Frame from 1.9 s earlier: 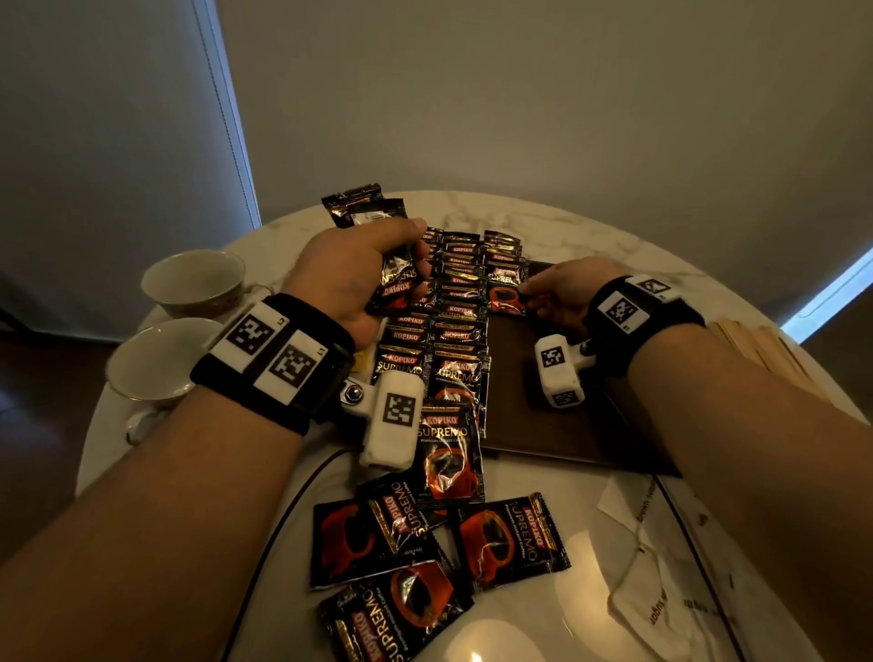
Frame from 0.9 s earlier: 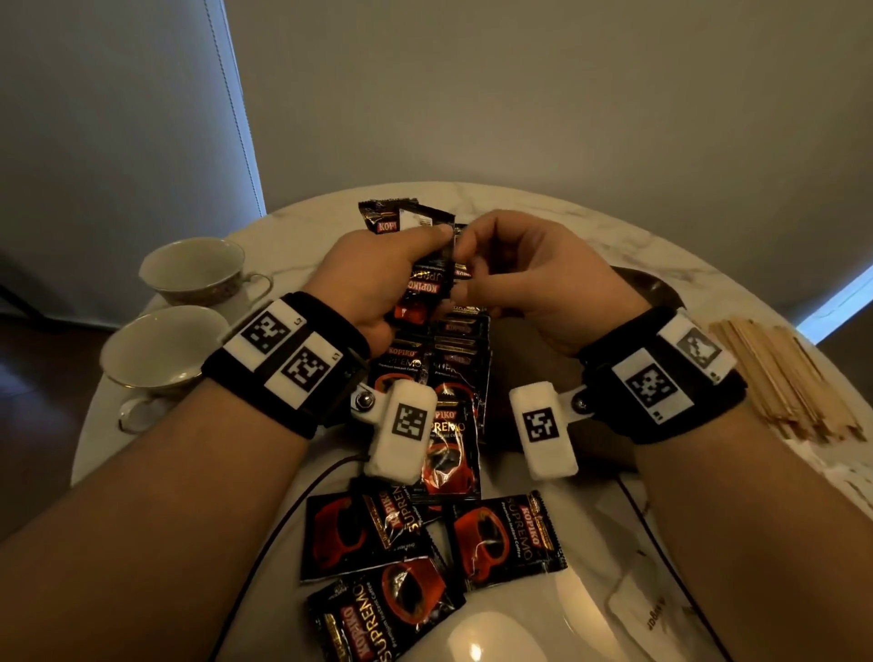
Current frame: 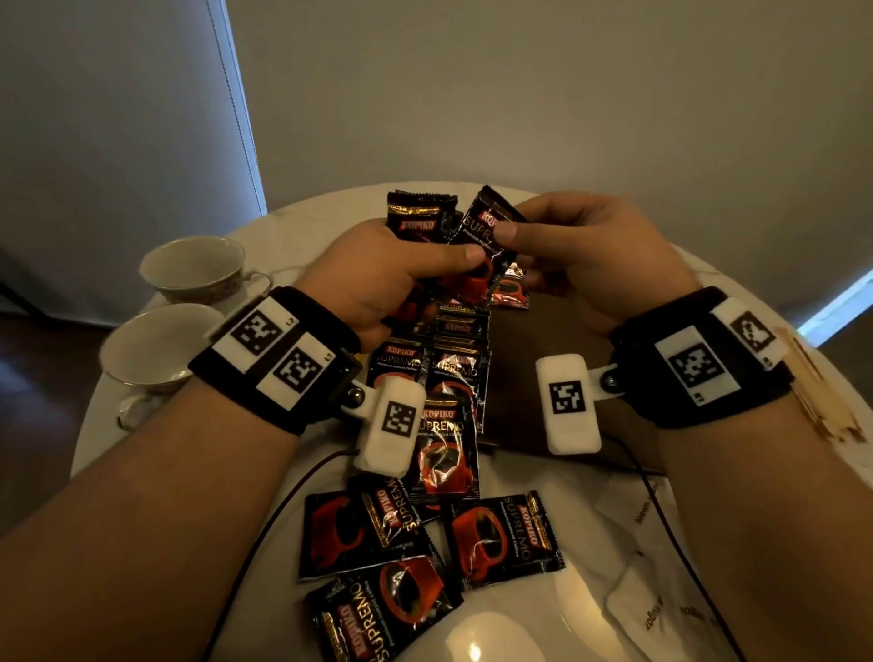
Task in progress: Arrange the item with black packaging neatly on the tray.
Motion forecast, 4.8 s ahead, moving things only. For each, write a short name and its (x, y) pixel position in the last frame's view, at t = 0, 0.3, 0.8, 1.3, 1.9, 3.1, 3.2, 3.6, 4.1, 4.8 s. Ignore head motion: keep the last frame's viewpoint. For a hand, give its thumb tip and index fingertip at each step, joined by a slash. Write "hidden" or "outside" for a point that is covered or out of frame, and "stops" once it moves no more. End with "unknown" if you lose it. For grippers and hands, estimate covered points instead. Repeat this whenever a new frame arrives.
black coffee sachet: (480, 243) (495, 250) (483, 244) (520, 294) (511, 297) hidden hidden hidden hidden hidden
black coffee sachet: (419, 228) (427, 232) (413, 230) (391, 248) (407, 263) (482, 238) (485, 240) (475, 248) (533, 298) (512, 307)
black coffee sachet: hidden hidden hidden hidden hidden (421, 239) (423, 239) (416, 243) (412, 262) (411, 260)
black coffee sachet: (420, 199) (430, 201) (416, 204) (379, 181) (378, 191) (418, 208) (418, 207) (412, 211) (381, 205) (383, 204)
left hand: (479, 259)/(471, 245) (486, 273)/(481, 248) (476, 259)/(462, 259) (427, 245)/(434, 226) (425, 231)/(421, 228) (483, 273)/(482, 247) (479, 281)/(479, 250) (470, 285)/(469, 255) (430, 234)/(428, 235) (426, 232)/(425, 232)
right hand: (497, 232)/(499, 232) (509, 203)/(494, 224) (502, 249)/(502, 237) (542, 298)/(543, 287) (527, 293)/(529, 292) (483, 280)/(475, 267) (484, 276)/(476, 271) (494, 253)/(492, 254) (556, 307)/(556, 298) (533, 308)/(537, 311)

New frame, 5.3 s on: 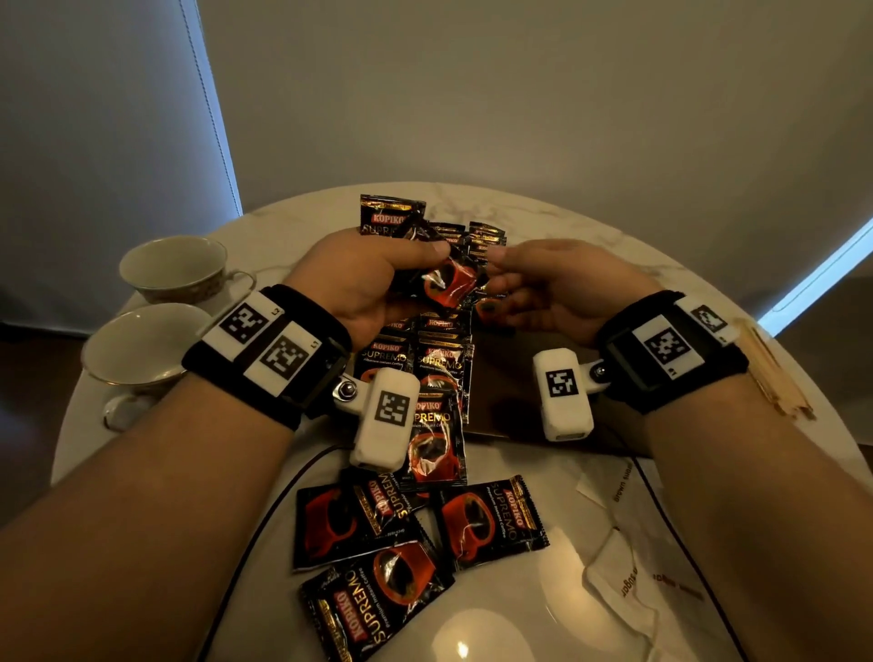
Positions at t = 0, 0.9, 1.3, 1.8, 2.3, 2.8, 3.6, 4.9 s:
black coffee sachet: (442, 273) (452, 272) (509, 304) (494, 317) (492, 324) (492, 324) (492, 324) hidden
black coffee sachet: (390, 222) (392, 226) (389, 237) (391, 238) (423, 256) (482, 247) (510, 279) hidden
left hand: (444, 253)/(439, 248) (437, 235)/(429, 240) (396, 228)/(417, 229) (401, 224)/(397, 226) (434, 246)/(429, 243) (451, 273)/(438, 238) (440, 261)/(433, 217) (420, 354)/(424, 342)
right hand: (486, 255)/(483, 269) (472, 280)/(475, 270) (529, 308)/(529, 297) (512, 319)/(514, 315) (515, 289)/(519, 294) (474, 286)/(464, 272) (530, 288)/(532, 277) (485, 460)/(416, 368)

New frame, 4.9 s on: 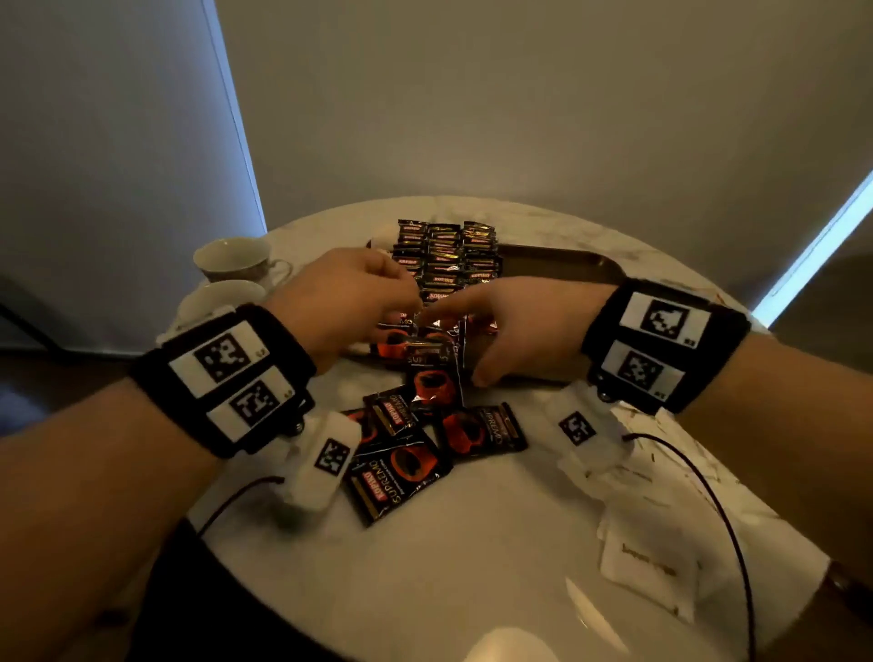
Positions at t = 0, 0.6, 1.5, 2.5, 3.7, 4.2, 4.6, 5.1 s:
black coffee sachet: (435, 378) (441, 418) (439, 330) (469, 262) (504, 291) (485, 310) stops
black coffee sachet: (483, 430) (479, 464) (434, 372) (437, 281) (422, 283) (421, 275) (434, 275) (448, 266)
black coffee sachet: (391, 411) (391, 411) (397, 317) hidden hidden hidden hidden (406, 235)
black coffee sachet: (397, 474) (387, 486) (359, 413) hidden hidden hidden hidden hidden
black coffee sachet: (359, 427) (363, 394) (370, 345) (410, 218) (402, 222) (398, 216) (402, 228) (399, 225)
left hand: (417, 300)/(419, 290) (382, 480)/(384, 443) (381, 400)/(384, 387) (456, 249)/(455, 252) (437, 253)/(439, 255) (426, 251)/(437, 251) (444, 259)/(437, 254) (446, 250)/(444, 252)
right hand: (471, 377)/(416, 315) (468, 466)/(427, 407) (446, 362)/(423, 339) (493, 262)/(486, 253) (517, 287)/(524, 281) (501, 307)/(505, 297) (502, 290)/(505, 290) (472, 270)/(466, 258)

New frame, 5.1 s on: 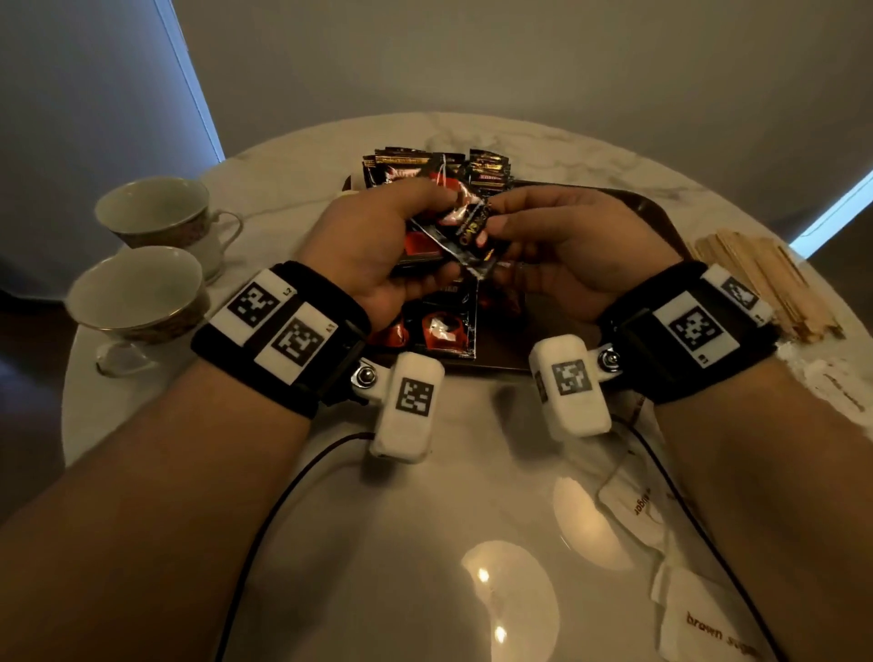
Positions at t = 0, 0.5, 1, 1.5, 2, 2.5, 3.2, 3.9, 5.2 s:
black coffee sachet: (458, 224) (488, 213) (513, 252) (504, 300) (504, 306) (500, 303) (500, 312) (506, 315) hidden
black coffee sachet: (398, 175) (420, 192) (410, 221) (408, 212) (408, 213) (408, 213) (422, 222) (485, 215) (504, 319)
black coffee sachet: hidden hidden hidden hidden hidden hidden hidden (428, 203) (420, 225)
black coffee sachet: (387, 161) (382, 156) (378, 151) (370, 153) (373, 155) (373, 153) (388, 167) hidden (391, 164)
left hand: (456, 199)/(451, 202) (472, 224)/(468, 216) (426, 186)/(433, 189) (411, 185)/(418, 186) (412, 187)/(418, 190) (413, 187)/(418, 190) (430, 200)/(431, 199) (493, 236)/(478, 210) (444, 194)/(446, 198)
right hand: (491, 228)/(482, 210) (507, 195)/(500, 190) (546, 241)/(542, 230) (529, 284)/(527, 268) (522, 268)/(524, 271) (510, 281)/(507, 300) (504, 272)/(494, 292) (514, 203)/(509, 187) (544, 273)/(541, 280)

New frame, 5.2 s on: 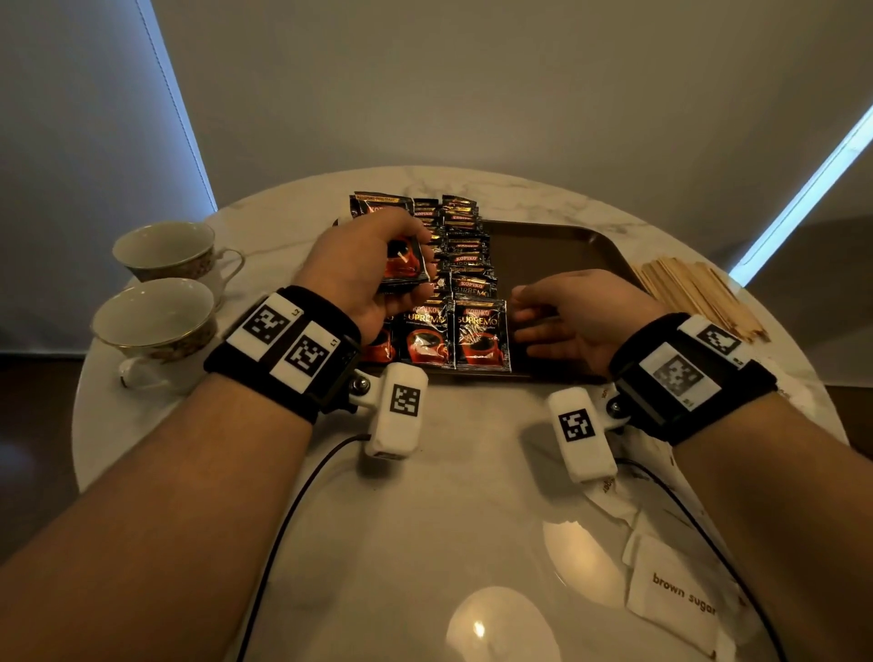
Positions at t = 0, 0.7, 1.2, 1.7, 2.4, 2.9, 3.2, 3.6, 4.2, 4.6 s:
black coffee sachet: (404, 254) (415, 253) (445, 241) (438, 253) (375, 318) (369, 322) (378, 324) (374, 324) (379, 338) (379, 338)
black coffee sachet: (378, 205) (382, 214) (402, 233) (353, 232) (331, 225) (336, 228) (336, 229) (341, 231) (411, 227) (430, 258)
left hand: (423, 228)/(424, 232) (426, 238)/(420, 241) (454, 252)/(444, 237) (365, 224)/(371, 217) (337, 222)/(342, 210) (342, 218)/(340, 208) (343, 216)/(342, 208) (348, 217)/(345, 209) (417, 254)/(409, 236) (411, 233)/(406, 221)
right hand: (512, 292)/(510, 299) (507, 267)/(499, 269) (465, 230)/(467, 228) (469, 248)/(461, 229) (389, 293)/(387, 280) (382, 302)/(376, 298) (415, 299)/(408, 288) (392, 299)/(393, 284) (426, 225)/(421, 219) (437, 260)/(424, 237)

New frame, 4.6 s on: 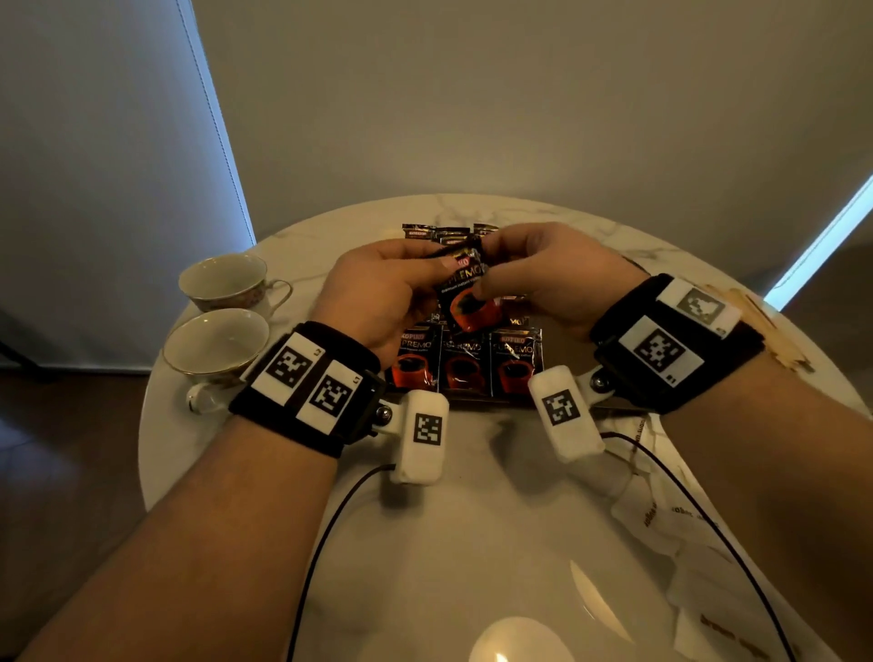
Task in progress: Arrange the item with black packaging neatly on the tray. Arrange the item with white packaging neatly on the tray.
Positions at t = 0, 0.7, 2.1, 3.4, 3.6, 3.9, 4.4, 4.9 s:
black coffee sachet: (468, 289) (471, 357) (463, 359) (463, 359) (463, 359) (463, 359) (463, 359) hidden
left hand: (451, 266)/(446, 255) (441, 341)/(459, 346) (471, 377)/(470, 359) (463, 300)/(464, 285) (461, 282)/(460, 267) (461, 286)/(449, 272) (459, 285)/(449, 275) (635, 397)/(601, 361)
right hand: (476, 293)/(463, 271) (488, 324)/(492, 317) (541, 340)/(539, 338) (532, 246)/(524, 256) (527, 242)/(514, 252) (521, 221)/(512, 242) (513, 208)/(508, 228) (582, 284)/(579, 289)

